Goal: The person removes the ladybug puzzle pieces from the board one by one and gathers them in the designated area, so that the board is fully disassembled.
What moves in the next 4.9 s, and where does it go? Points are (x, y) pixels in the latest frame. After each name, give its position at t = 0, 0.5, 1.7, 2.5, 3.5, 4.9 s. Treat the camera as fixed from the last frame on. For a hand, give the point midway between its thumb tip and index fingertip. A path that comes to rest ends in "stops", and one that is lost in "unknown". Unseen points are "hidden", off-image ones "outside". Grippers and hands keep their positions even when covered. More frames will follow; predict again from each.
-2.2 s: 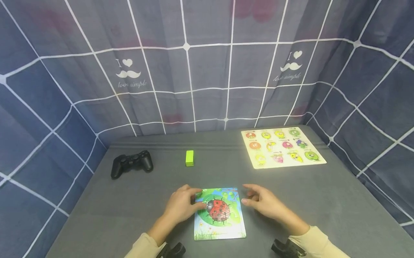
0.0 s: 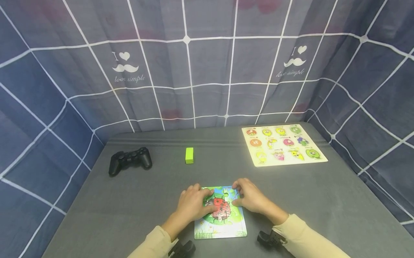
blue and green corner puzzle piece: (231, 193) (230, 195) (231, 194) (285, 190) (292, 189) (293, 190)
right hand: (232, 198) (232, 198) (232, 198) (287, 194) (296, 190) (222, 203)

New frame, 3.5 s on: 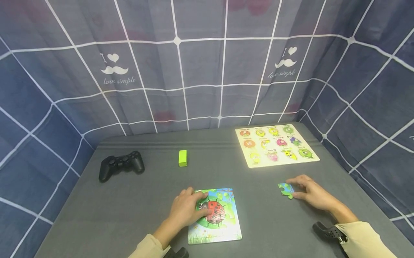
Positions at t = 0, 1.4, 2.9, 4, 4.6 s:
left hand: (208, 206) (207, 206) (201, 203) stops
right hand: (289, 190) (217, 206) (212, 202) (209, 202) (213, 196)

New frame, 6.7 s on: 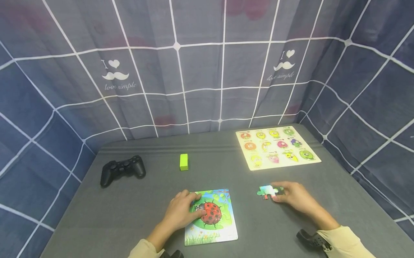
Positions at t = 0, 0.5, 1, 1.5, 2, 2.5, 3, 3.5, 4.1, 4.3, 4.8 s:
ladybug puzzle board: (210, 216) (210, 216) (210, 216) (210, 216) (210, 218) (210, 217) (206, 221) (204, 222) stops
left hand: (202, 207) (202, 208) (201, 208) (201, 208) (202, 210) (199, 206) (193, 211) stops
right hand: (271, 193) (271, 193) (270, 194) (264, 194) (202, 205) (202, 210) (195, 214) (195, 215) (194, 212) (193, 209) (191, 209)

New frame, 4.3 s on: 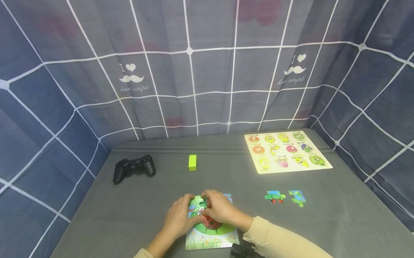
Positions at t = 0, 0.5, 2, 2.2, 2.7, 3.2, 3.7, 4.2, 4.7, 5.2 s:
green corner puzzle piece: (197, 203) (196, 203) (258, 198) (252, 197) stops
left hand: (198, 211) (197, 211) (192, 206) (193, 206) (193, 206) (193, 206) (193, 207) (195, 208) (197, 209) (207, 213)
right hand: (200, 208) (199, 208) (261, 201) (256, 199) (257, 199) (259, 198) (259, 200) (258, 200) (231, 215) (217, 227)

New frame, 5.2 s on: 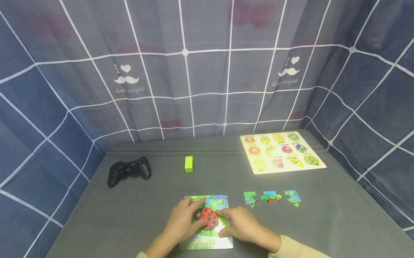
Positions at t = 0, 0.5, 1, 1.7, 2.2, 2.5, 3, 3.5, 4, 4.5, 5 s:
red and light green puzzle piece: (221, 221) (221, 221) (221, 221) (221, 221) (222, 217) (220, 216) (219, 216) (218, 218) (249, 215) (300, 218) (309, 217)
left hand: (204, 214) (208, 224) stops
right hand: (215, 227) (215, 227) (220, 222) (222, 223) (221, 222) (221, 222) (222, 224) (221, 223) (251, 219) (305, 222) (314, 221)

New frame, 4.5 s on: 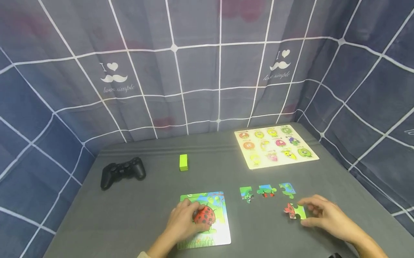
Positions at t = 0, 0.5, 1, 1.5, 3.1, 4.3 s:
right hand: (300, 215) (308, 213) (303, 209) (303, 210) unknown

